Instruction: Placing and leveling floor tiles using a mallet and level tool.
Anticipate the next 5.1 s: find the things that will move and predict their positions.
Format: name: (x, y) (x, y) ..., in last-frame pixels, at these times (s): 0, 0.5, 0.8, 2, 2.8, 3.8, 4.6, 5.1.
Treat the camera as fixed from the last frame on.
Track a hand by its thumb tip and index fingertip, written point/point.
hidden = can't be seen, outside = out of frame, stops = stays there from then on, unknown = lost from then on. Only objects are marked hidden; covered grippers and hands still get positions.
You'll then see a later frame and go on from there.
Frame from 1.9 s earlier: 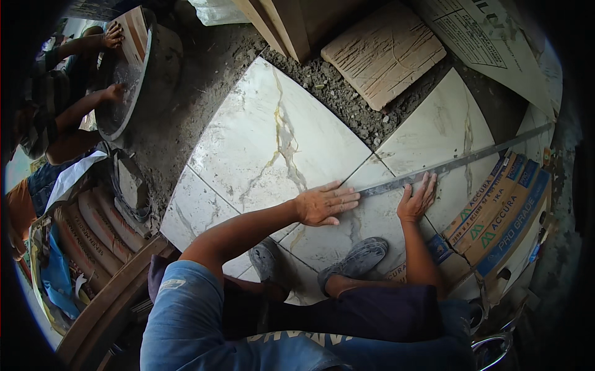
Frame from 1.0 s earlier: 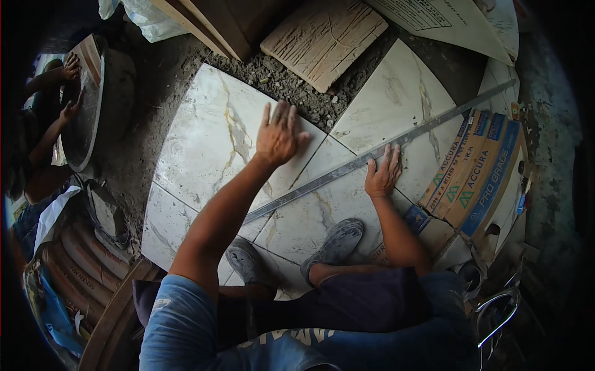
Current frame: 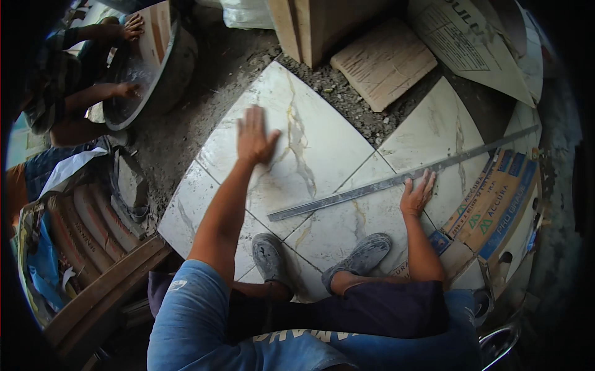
long metal straightedge: (418, 173) (446, 155) (433, 119) (442, 118) (421, 120) (419, 119) (436, 118) (472, 104)
left hand: (258, 132)/(238, 113) (289, 209)/(294, 192) (261, 146)/(263, 142) (275, 134)/(274, 128) (269, 138)/(269, 131) (268, 137)/(273, 126) (264, 135)/(270, 124) (231, 144)/(238, 109)
right hand: (399, 173)/(420, 163) (403, 152)/(410, 159) (395, 126)/(404, 130) (387, 148)/(396, 148) (389, 151)/(397, 149) (387, 150)/(397, 148) (386, 149)/(397, 147) (394, 142)/(404, 139)

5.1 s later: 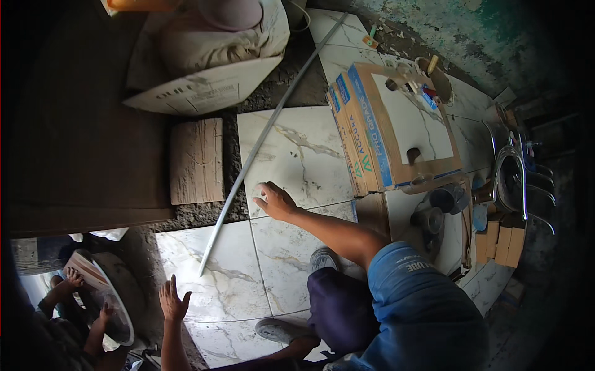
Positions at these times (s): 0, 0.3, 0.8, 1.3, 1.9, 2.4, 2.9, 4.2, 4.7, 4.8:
left hand: (189, 294)/(172, 275) (170, 360)/(143, 334) (139, 370)/(63, 273) unknown
right hand: (255, 201)/(259, 191) (285, 236)/(302, 236) (470, 270)/(468, 260) (506, 260)/(500, 262) (527, 50)/(526, 57) (556, 147)/(556, 177) (464, 32)/(458, 37) outside (359, 20)/(353, 19) (350, 20)/(344, 17)

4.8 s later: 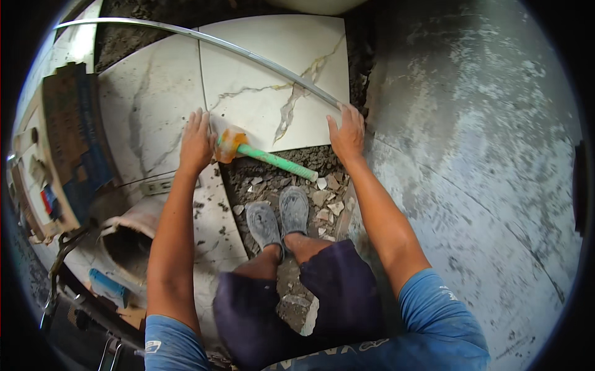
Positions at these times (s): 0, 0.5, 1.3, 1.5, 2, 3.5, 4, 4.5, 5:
long metal straightedge: (209, 39) (199, 28) (143, 54) (158, 33) stops
orange mallet with green handle: (256, 153) (256, 153) (256, 153) (256, 153) (272, 142) (338, 125) (345, 128) (331, 142) (332, 138)
left hand: (213, 135)/(206, 112) (223, 118)/(217, 99) (215, 123)/(214, 114) (210, 128)/(208, 118) (215, 130)/(213, 116) unknown
right hand: (329, 120)/(339, 108) (329, 104)/(334, 99) (220, 100)/(225, 92) (229, 119)/(235, 99) (298, 163)/(308, 156) (329, 159)/(335, 166) (331, 158)/(333, 166) (327, 174)/(333, 177) (326, 167)/(330, 173)

